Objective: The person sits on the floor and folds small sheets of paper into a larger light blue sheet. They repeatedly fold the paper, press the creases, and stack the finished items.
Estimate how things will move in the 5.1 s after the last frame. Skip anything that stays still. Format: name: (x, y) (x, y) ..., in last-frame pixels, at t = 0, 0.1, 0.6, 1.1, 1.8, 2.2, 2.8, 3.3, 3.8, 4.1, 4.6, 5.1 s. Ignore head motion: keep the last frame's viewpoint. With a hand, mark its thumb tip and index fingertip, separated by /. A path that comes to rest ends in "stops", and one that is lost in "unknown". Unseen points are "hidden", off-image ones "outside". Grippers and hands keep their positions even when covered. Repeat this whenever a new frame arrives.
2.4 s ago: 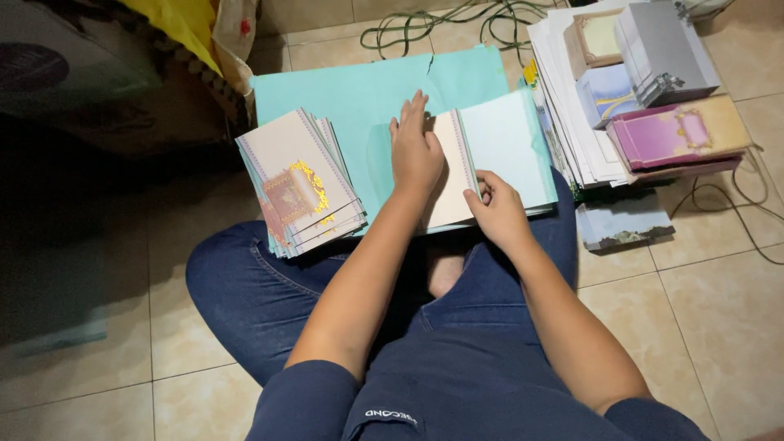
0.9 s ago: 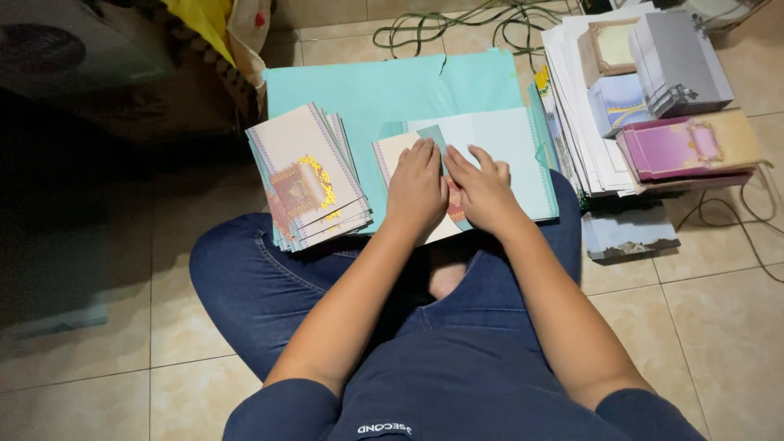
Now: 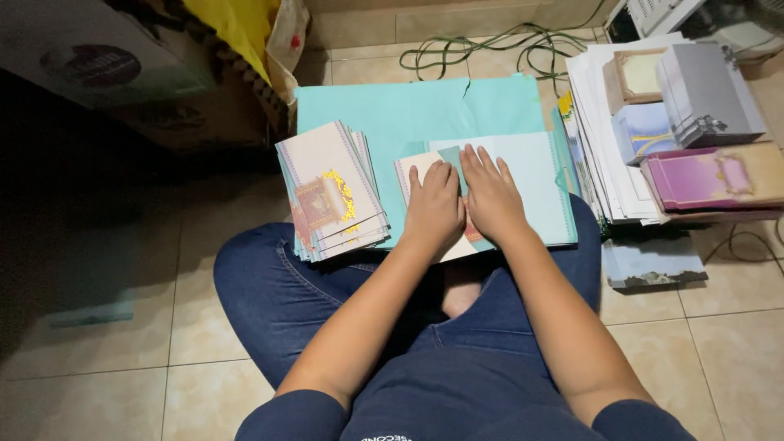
left hand: (458, 198)/(456, 169) (459, 196)/(458, 166) (463, 189)/(466, 161) (464, 179)/(459, 145) (464, 177)/(462, 145) (463, 180)/(466, 151) (474, 191)/(482, 163) (458, 183)/(458, 184) (474, 194)/(474, 188) (479, 192)/(480, 188) (473, 186)/(472, 156) (468, 182)/(470, 150)
right hand: (474, 183)/(460, 154) (474, 200)/(468, 171) (481, 195)/(467, 168) (488, 223)/(474, 188) (490, 228)/(470, 198) (480, 180)/(466, 151) (491, 219)/(479, 191) (486, 220)/(479, 197) (501, 223)/(499, 185) (508, 219)/(501, 181) (496, 230)/(493, 196) (488, 226)/(477, 196)

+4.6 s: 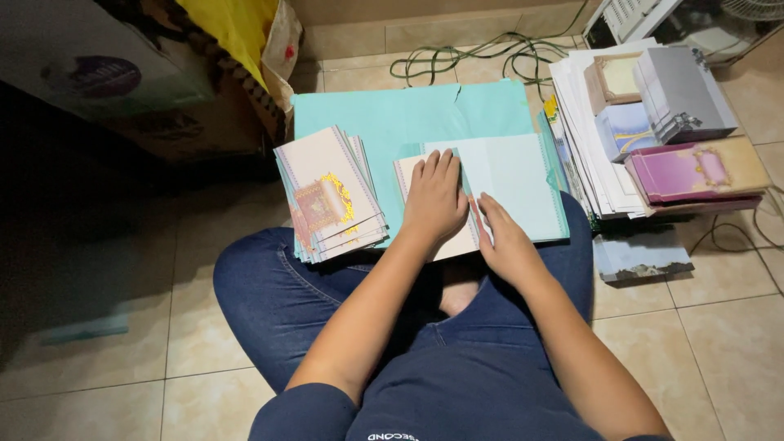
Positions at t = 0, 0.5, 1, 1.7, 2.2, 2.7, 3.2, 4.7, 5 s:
cream and teal invitation card: (439, 206) (435, 204) (434, 205) (433, 208) (432, 199) (435, 201) (435, 200) (458, 200) (435, 166)
left hand: (460, 189)/(457, 160) (454, 185)/(455, 155) (449, 185)/(450, 154) (455, 181)/(457, 155) (448, 172)/(443, 145) (450, 173)/(450, 146) (451, 174)/(453, 157) (475, 256)/(494, 223) (434, 211)/(431, 172)
right hand: (483, 231)/(479, 198) (475, 227)/(464, 199) (461, 187)/(450, 162) (465, 205)/(456, 180) (459, 183)/(449, 159) (471, 215)/(460, 189) (460, 181)/(454, 157) (497, 246)/(504, 232) (459, 228)/(453, 214)

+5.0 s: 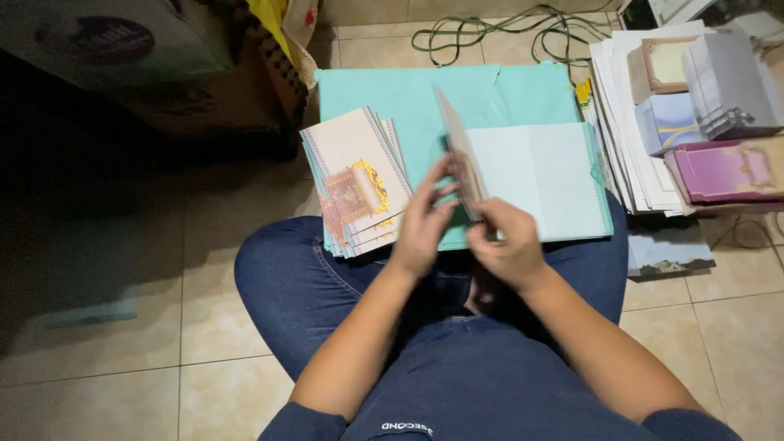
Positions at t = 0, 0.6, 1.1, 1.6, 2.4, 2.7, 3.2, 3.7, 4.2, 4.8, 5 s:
cream and teal invitation card: (462, 159) (350, 163) (350, 155) stops
cream and teal invitation card: (98, 269) (98, 269) (98, 269) (98, 269) (98, 269) (226, 245) (220, 246) (199, 252) (667, 145) (595, 161) (580, 159)
left hand: (451, 203)/(447, 159) (334, 182)/(305, 159) (528, 204)/(529, 181) (354, 209)/(333, 184) (240, 282)/(208, 281) (251, 285)/(239, 277) (216, 280)/(172, 306) (149, 283)/(144, 286) (518, 251)/(502, 262) (496, 194)/(501, 179) (471, 164)/(477, 151)
right hand: (473, 220)/(469, 206) (505, 189)/(508, 182) (547, 195)/(591, 175) (464, 197)/(462, 176) (415, 255)/(403, 245) (409, 253)/(394, 243) (413, 252)/(399, 241) (427, 254)/(413, 247) (520, 219)/(521, 179) (591, 186)/(594, 169) (588, 193)/(528, 178)

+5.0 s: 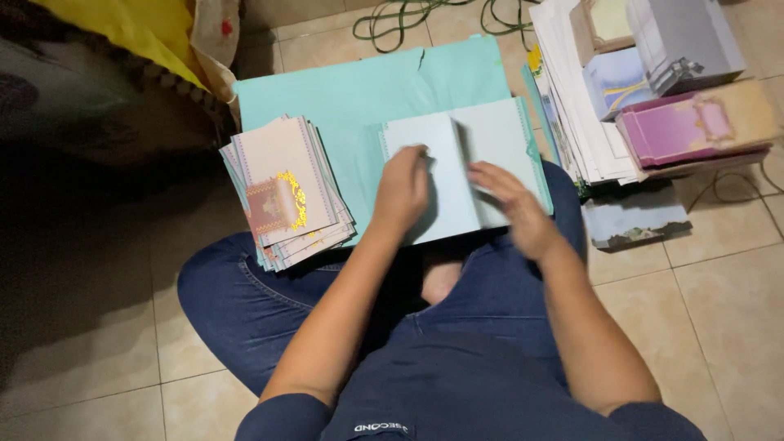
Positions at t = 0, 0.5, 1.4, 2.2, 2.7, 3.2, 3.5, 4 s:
cream and teal invitation card: (439, 175) (414, 171) (409, 176) (408, 180) (418, 202) (452, 181) (398, 188) (383, 197)
left hand: (421, 163)/(426, 149) (443, 164)/(443, 134) (431, 154)/(422, 123) (429, 149)/(414, 122) (464, 179)/(447, 144) (422, 164)/(435, 140) (397, 163)/(359, 121) (426, 168)/(421, 142)
right hand: (526, 182)/(475, 171) (469, 191)/(449, 165) (454, 139)/(440, 110) (467, 154)/(445, 124) (483, 219)/(492, 205) (514, 177)/(583, 127) (465, 182)/(468, 165) (452, 194)/(430, 171)

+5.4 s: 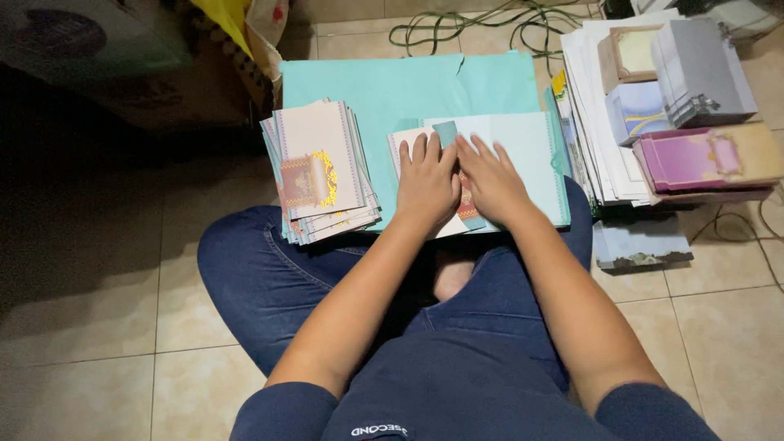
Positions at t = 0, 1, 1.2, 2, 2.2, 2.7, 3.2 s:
left hand: (455, 174)/(451, 153) (450, 166)/(449, 157) (441, 159)/(446, 153) (479, 172)/(474, 166) (469, 163)/(462, 164) (458, 166)/(454, 137) (458, 167)/(453, 137)
right hand: (470, 170)/(451, 146) (476, 163)/(462, 134) (489, 217)/(479, 186) (490, 198)/(485, 161) (494, 185)/(466, 181) (480, 209)/(468, 181) (471, 171)/(460, 144)

